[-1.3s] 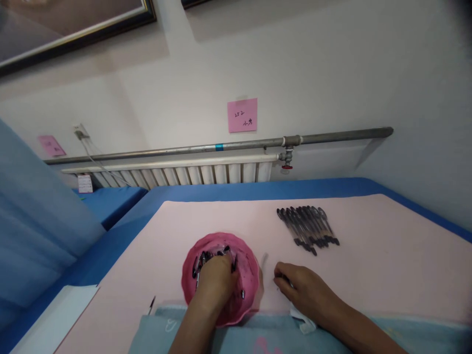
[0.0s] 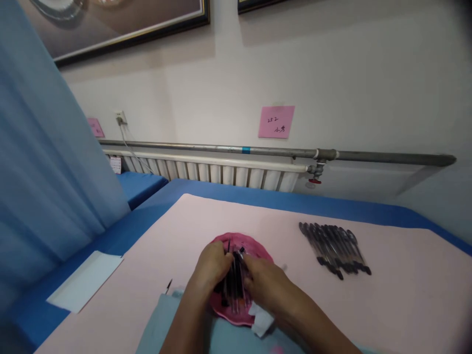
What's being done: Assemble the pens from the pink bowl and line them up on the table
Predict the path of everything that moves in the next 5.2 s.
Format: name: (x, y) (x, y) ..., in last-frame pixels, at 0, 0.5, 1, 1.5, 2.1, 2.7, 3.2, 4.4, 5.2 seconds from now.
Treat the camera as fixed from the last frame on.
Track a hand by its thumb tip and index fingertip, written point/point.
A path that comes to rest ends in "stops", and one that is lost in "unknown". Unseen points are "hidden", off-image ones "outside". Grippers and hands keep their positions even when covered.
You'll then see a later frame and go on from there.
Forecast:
white tissue: (260, 319) (258, 310) (273, 312) (269, 315) (269, 315) (312, 339) (325, 352) (340, 336) (337, 341)
clear pen barrel: (243, 273) (243, 267) (240, 262) (238, 266) (241, 266) (285, 284) (297, 289) (315, 271) (313, 275)
black ink refill: (228, 259) (232, 255) (211, 229) (212, 228) (219, 231) (278, 252) (288, 257) hidden hidden
left hand: (227, 254)/(229, 255) (231, 253)/(232, 256) (208, 221)/(204, 219) (211, 219)/(205, 218) (221, 223)/(216, 222) (238, 276)/(238, 279) (250, 285)/(256, 283) (278, 289)/(277, 290) (288, 294)/(280, 289)
right hand: (249, 277)/(240, 269) (251, 275)/(239, 260) (248, 273)/(242, 274) (246, 278)/(240, 281) (247, 274)/(241, 276) (280, 276)/(276, 272) (291, 281)/(286, 278) (308, 269)/(311, 271) (307, 271)/(307, 273)

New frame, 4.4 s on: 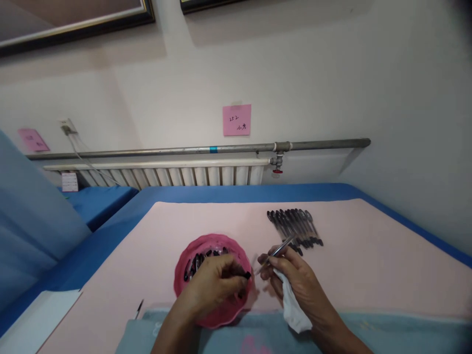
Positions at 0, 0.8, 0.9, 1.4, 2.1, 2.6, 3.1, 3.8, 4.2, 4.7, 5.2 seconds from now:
white tissue: (294, 309) (291, 314) (291, 315) (292, 314) (288, 304) (288, 304) (286, 303) (288, 308) (286, 311) (281, 318) (281, 319)
clear pen barrel: (274, 256) (272, 259) (273, 258) (272, 258) (273, 256) (274, 257) (274, 256) (276, 264) (274, 263) (270, 265) (269, 266)
black pen end plug: (246, 275) (250, 278) (249, 276) (250, 273) (252, 268) (252, 267) (253, 272) (266, 284) (268, 288) (265, 292) (265, 292)
left hand: (244, 280)/(244, 281) (252, 283)/(246, 280) (252, 281)/(246, 277) (253, 274)/(243, 273) (255, 266)/(248, 268) (252, 259)/(249, 263) (253, 260)/(253, 275) (226, 256)/(226, 262) (227, 276)/(233, 279) (227, 277)/(234, 275) (237, 284)/(240, 283)

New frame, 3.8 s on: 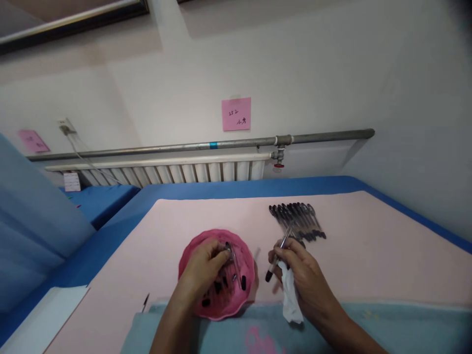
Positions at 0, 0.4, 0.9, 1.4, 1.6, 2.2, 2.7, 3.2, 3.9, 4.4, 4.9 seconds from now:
white tissue: (291, 299) (288, 302) (284, 309) (283, 310) (283, 310) (278, 325) (280, 328) (281, 325) (287, 325) (290, 318) (289, 320)
clear pen barrel: (278, 257) (276, 256) (272, 258) (271, 259) (271, 259) (252, 282) (253, 281) (254, 280) (261, 281) (266, 271) (265, 271)
black pen grip sleeve: hidden hidden hidden hidden hidden (224, 238) (229, 243) (235, 249) (246, 258) (253, 239) (252, 240)
left hand: (227, 250)/(228, 257) (229, 270)/(235, 272) (229, 271)/(236, 269) (239, 277)/(242, 276) (238, 278)/(241, 280) (222, 233)/(218, 235) (227, 236)/(224, 239) (237, 242)/(234, 237) (242, 247)/(243, 252) (227, 267)/(236, 267) (234, 270)/(238, 269)
right hand: (274, 246)/(276, 250) (270, 248)/(273, 254) (266, 252)/(268, 256) (265, 251)/(268, 256) (264, 252)/(267, 257) (247, 282)/(247, 291) (248, 283)/(248, 290) (247, 279)/(247, 286) (252, 271)/(253, 272) (257, 259)/(259, 265) (257, 261)/(259, 266)

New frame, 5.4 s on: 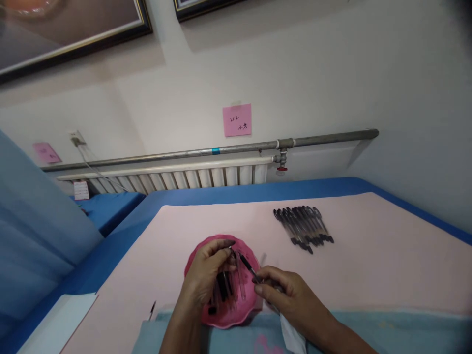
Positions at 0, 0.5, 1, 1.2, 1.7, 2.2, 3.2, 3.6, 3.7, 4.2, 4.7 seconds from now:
black pen grip sleeve: (246, 263) (243, 268) (243, 269) (243, 268) (242, 267) (244, 263) (245, 266) (244, 265) (244, 265) (245, 265) (255, 250)
small metal pen tip: (233, 251) (234, 256) (234, 259) (235, 258) (236, 259) (238, 255) (238, 256) (239, 256) (239, 256) (244, 248) (250, 240)
left hand: (234, 249)/(235, 244) (233, 252)/(239, 251) (235, 254)/(234, 254) (236, 254)/(237, 251) (238, 256)/(236, 245) (241, 247)/(235, 257) (243, 248)/(239, 256) (243, 249)/(239, 255) (243, 252)/(240, 257) (244, 251)/(238, 259) (207, 240)/(208, 241)
right hand: (256, 284)/(254, 287) (256, 291)/(252, 294) (256, 292)/(251, 294) (254, 290)/(252, 294) (253, 287)/(255, 300) (252, 282)/(257, 297) (251, 284)/(253, 298) (251, 282)/(254, 297) (251, 283)/(255, 297) (252, 284)/(258, 300) (262, 267)/(265, 282)

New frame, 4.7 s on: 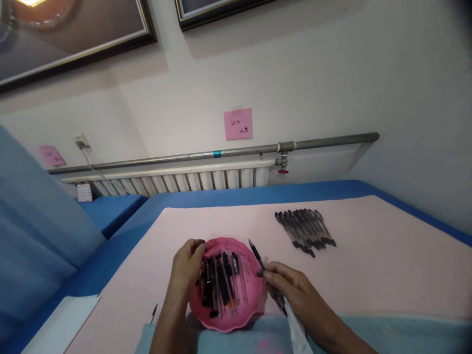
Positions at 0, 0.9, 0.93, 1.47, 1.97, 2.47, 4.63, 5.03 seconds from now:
white tissue: (297, 332) (293, 335) (293, 335) (288, 339) (292, 348) (293, 339) (295, 325) (295, 325)
clear pen barrel: (269, 281) (265, 283) (266, 284) (262, 286) (260, 292) (259, 282) hidden hidden
black pen grip sleeve: (256, 253) (251, 256) (252, 257) (244, 270) (242, 279) hidden hidden hidden
clear and black pen cap: hidden hidden hidden (230, 258) (224, 266) (239, 259) hidden hidden
left hand: (209, 243)/(209, 243) (205, 268)/(209, 269) (207, 266)/(211, 267) (229, 257)/(235, 253) (232, 270)/(236, 259) (242, 264)/(240, 256) (239, 266)/(237, 272) (224, 262)/(223, 269)
right hand: (263, 270)/(266, 285) (259, 277)/(261, 288) (259, 276)/(260, 288) (259, 289)/(250, 284) (260, 294)/(255, 302) (263, 286)/(264, 287) (264, 272)/(261, 277) (263, 272)/(262, 267)

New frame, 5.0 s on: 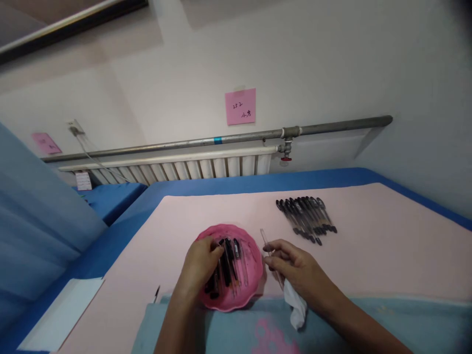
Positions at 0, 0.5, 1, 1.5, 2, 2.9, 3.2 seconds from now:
white tissue: (295, 306) (293, 308) (294, 317) (289, 323) (290, 324) (290, 325) (287, 311)
clear pen barrel: (271, 256) (268, 255) (265, 263) (258, 270) (257, 270) (258, 270) (272, 265)
black ink refill: hidden hidden hidden (222, 232) (222, 233) (227, 234) (251, 232)
left hand: (225, 248)/(224, 254) (228, 261)/(229, 263) unknown
right hand: (264, 257)/(263, 253) (264, 258)/(262, 255) (262, 265)/(256, 263) (257, 277)/(249, 277) (257, 276)/(249, 277) (257, 276)/(249, 275) (261, 259)/(256, 256)

